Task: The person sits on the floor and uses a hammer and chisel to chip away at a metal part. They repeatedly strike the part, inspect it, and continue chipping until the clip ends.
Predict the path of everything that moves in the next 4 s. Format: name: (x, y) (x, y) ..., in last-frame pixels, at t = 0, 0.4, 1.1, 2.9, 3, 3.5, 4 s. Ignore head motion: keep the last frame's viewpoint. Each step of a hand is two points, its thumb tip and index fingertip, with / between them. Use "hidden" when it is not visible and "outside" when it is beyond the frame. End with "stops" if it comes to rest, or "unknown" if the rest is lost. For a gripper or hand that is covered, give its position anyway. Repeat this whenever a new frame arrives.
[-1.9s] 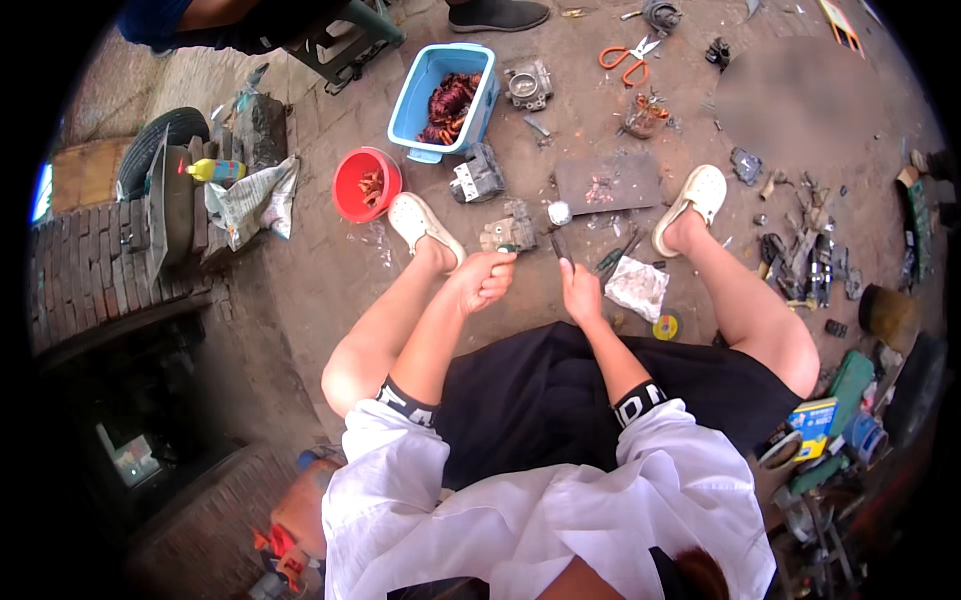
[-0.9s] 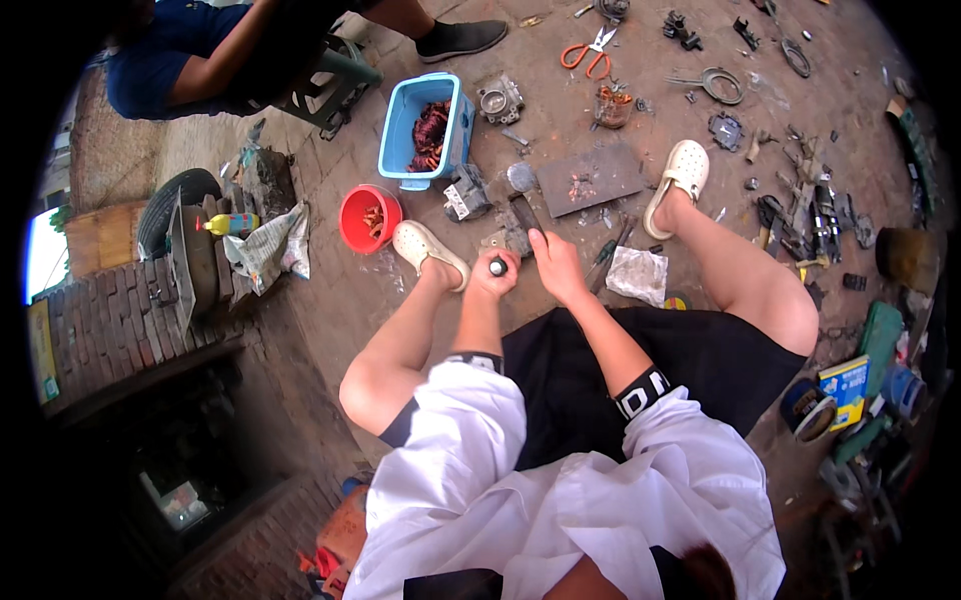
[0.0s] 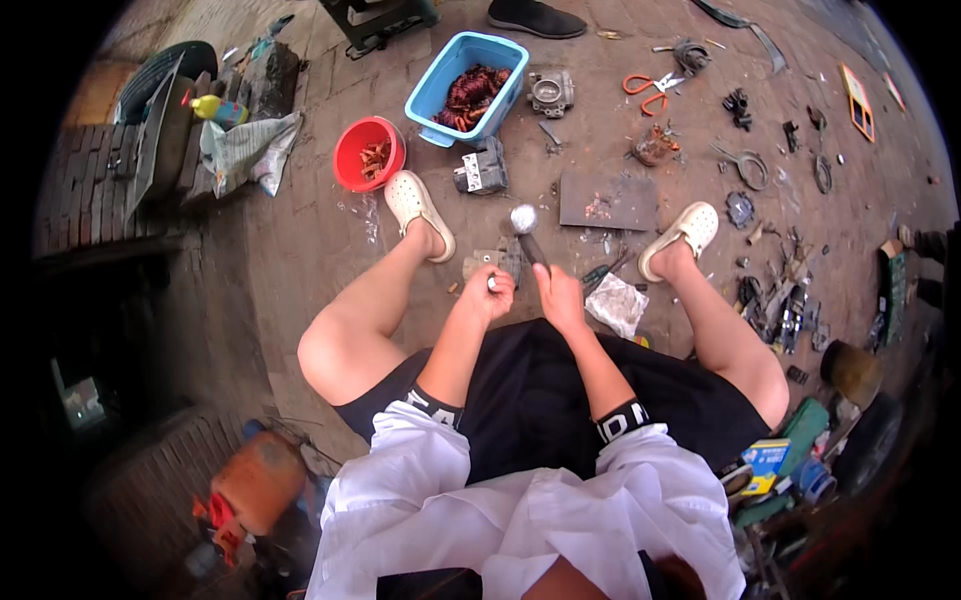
steel hammer with dark handle: (535, 253) (533, 269) (523, 256) (568, 275) stops
green-handled screwdriver used as chisel: (493, 280) (498, 261) (486, 270) (510, 297) (521, 294) (543, 290) (558, 288)
metal valve block with gray housing: (494, 265) (494, 265) (494, 265) (494, 265) (531, 240) (523, 250) (517, 251)
left hand: (502, 269)/(492, 276) (502, 250)/(494, 258) (495, 259)/(486, 273) (519, 311)/(516, 321) (530, 312)/(518, 315) (558, 305)/(549, 308) (569, 304)/(559, 305)
right hand: (538, 269)/(550, 280) (539, 276)/(555, 285) (529, 272)/(544, 279) (561, 285)/(574, 290) (551, 275)/(558, 279) (538, 286)/(537, 300) (542, 292)/(548, 299)

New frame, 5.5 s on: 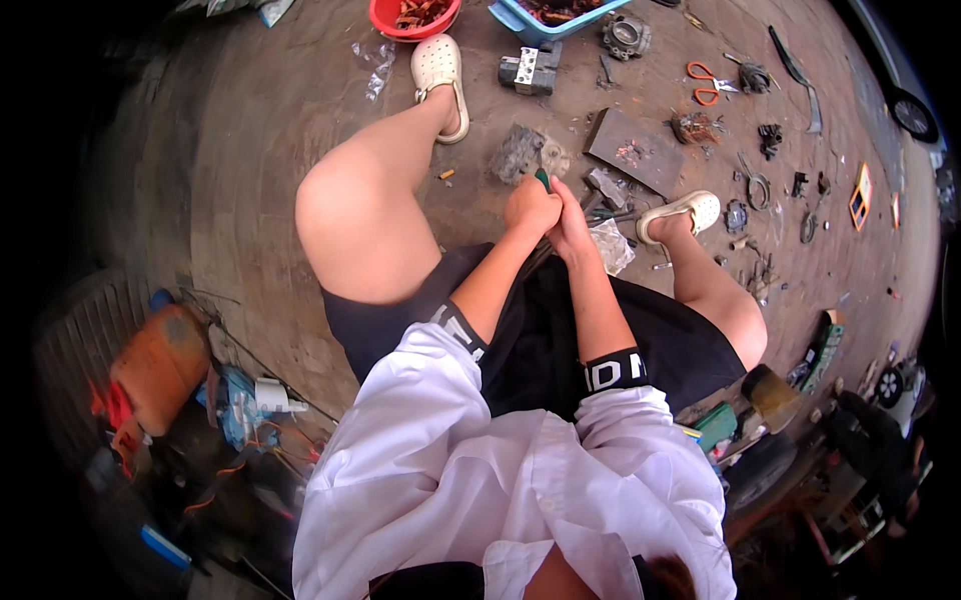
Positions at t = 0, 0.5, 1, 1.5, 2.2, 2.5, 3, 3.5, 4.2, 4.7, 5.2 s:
green-handled screwdriver used as chisel: (542, 178) (531, 203) (600, 151) (620, 115) (650, 113) (692, 78) (750, 84) (853, 223) (718, 278) (741, 254) (763, 182)
metal valve block with gray housing: (530, 156) (523, 167) (585, 125) (617, 100) (612, 99) (661, 50) (702, 36) (867, 173) (712, 255) (718, 227) (711, 155)
left hand: (554, 192)/(534, 191) (532, 235)/(528, 235) (584, 193)/(576, 180) (606, 150)/(602, 141) (578, 138)/(566, 111) (517, 146)/(511, 119) (578, 155)/(585, 129) (605, 178)/(618, 157) (587, 163)/(605, 139) (784, 317)/(851, 327) unknown
right hand: (554, 179)/(533, 185) (507, 206)/(504, 220) (561, 161)/(558, 172) (589, 130)/(587, 139) (608, 115)/(613, 131) (664, 86)/(670, 104) (743, 70)/(750, 83) (834, 211)/(825, 229) (702, 275)/(701, 284) (735, 263)/(734, 267) (738, 195)/(740, 204)

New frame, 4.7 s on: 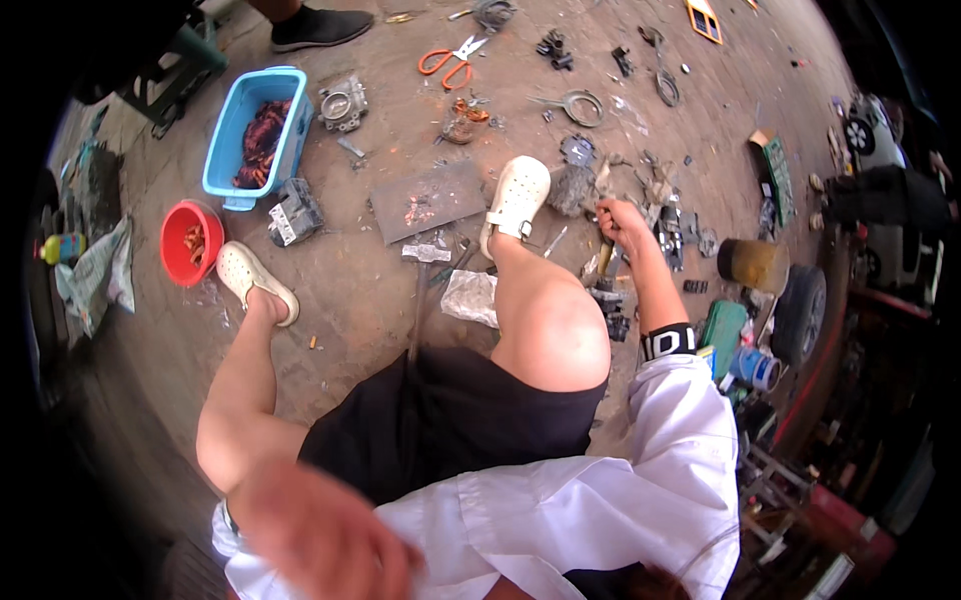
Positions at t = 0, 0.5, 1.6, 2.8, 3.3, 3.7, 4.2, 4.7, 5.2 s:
green-handled screwdriver used as chisel: (599, 208) (494, 177) (344, 308) (350, 307) (356, 304) (360, 308) (367, 309) (369, 305) (370, 296)
metal valve block with gray housing: (572, 189) (472, 162) (359, 269) stops
right hand: (614, 208)/(616, 213) (521, 180)/(533, 185) (369, 305)/(391, 297) (370, 306)/(387, 300) (365, 304)/(383, 301) (361, 302)/(382, 298) (446, 293)/(448, 302) (424, 292)/(405, 314) (371, 288)/(395, 295)

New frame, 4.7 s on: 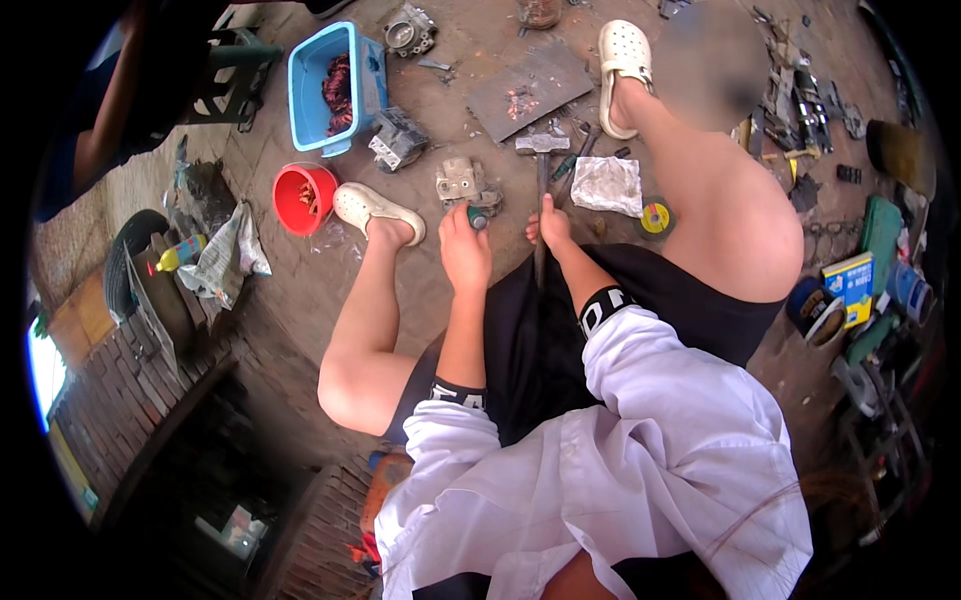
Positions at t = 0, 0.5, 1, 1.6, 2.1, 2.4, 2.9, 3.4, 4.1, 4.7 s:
steel hammer with dark handle: (542, 186) (542, 183) (542, 183) (542, 183) (542, 183) (542, 183) (542, 183) (549, 183) (565, 173) (561, 113)
green-handled screwdriver used as chisel: (476, 216) (475, 206) (434, 221) (448, 227) (452, 224) (446, 226) (460, 221) (468, 225) (477, 177) (519, 184)
left hand: (481, 226)/(465, 202) (484, 209)/(473, 210) (446, 218)/(438, 209) (451, 213)/(455, 220) (457, 209)/(464, 214) (453, 210)/(457, 213) (462, 203)/(462, 207) (468, 201)/(471, 204) (499, 186)/(489, 186) (534, 206)/(519, 204)
right hand: (543, 193)/(529, 219) (481, 199)/(511, 201) (475, 196)/(504, 208) (487, 184)/(481, 203) (495, 185)/(481, 202) (494, 185)/(478, 199) (489, 186)/(504, 203) (546, 209)/(562, 201) (558, 157)/(560, 174) (560, 87)/(548, 103)

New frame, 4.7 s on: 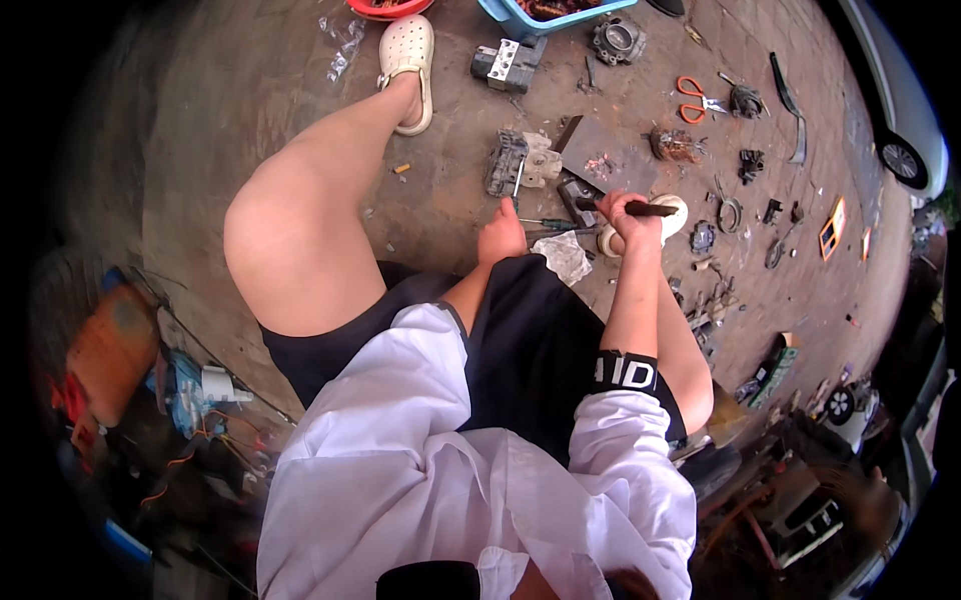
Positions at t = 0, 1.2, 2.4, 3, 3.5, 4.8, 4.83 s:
green-handled screwdriver used as chisel: (515, 196) (499, 175) (505, 169) (522, 21) (472, 29) (516, 25) (520, 28)
left hand: (506, 221)/(497, 208) (499, 182)/(492, 192) (519, 180)/(507, 186) (551, 8)/(543, 19) (504, 5)/(498, 21) (556, 68)/(534, 84) (556, 73)/(534, 87)
right hand: (624, 191)/(604, 187) (491, 172)/(493, 190) (514, 152)/(501, 170) (481, 182)/(485, 186) (416, 223)/(422, 208) (754, 428)/(746, 409) (757, 430)/(750, 410)

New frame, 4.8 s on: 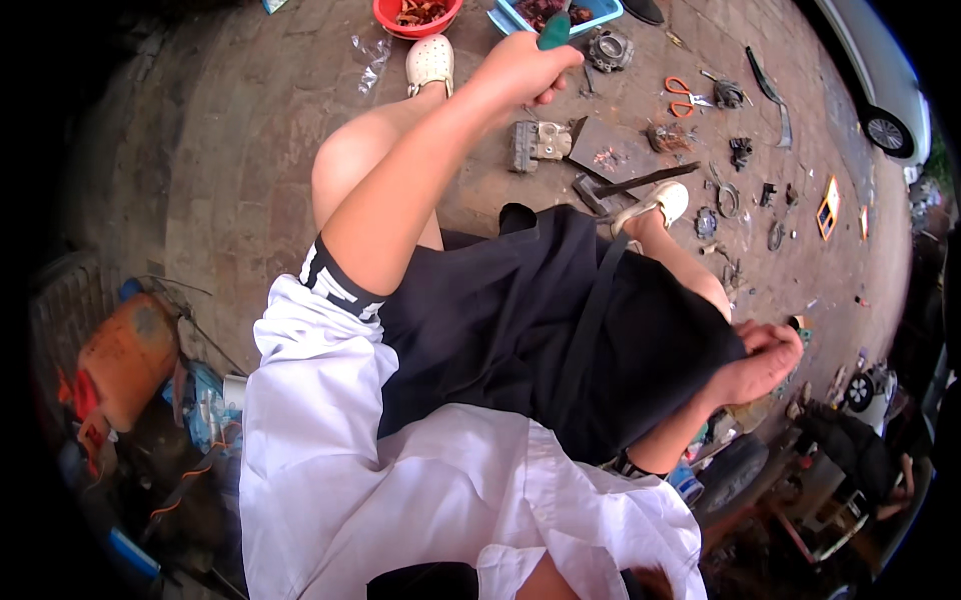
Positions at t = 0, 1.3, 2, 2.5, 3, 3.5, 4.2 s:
green-handled screwdriver used as chisel: (554, 30) (505, 184) (515, 205) (535, 183) (522, 168) (536, 177) (552, 191)
left hand: (581, 60)/(565, 73) (512, 183)/(506, 200) (518, 180)/(514, 218) (507, 182)/(494, 182) (510, 170)/(489, 166) (507, 172)/(492, 169) (518, 173)/(521, 191)
right hand: (783, 344)/(772, 327) (552, 200)/(546, 202) (519, 187)/(504, 193) (532, 185)/(537, 182) (523, 179)/(526, 185) (543, 185)/(543, 186) (550, 172)/(544, 183)

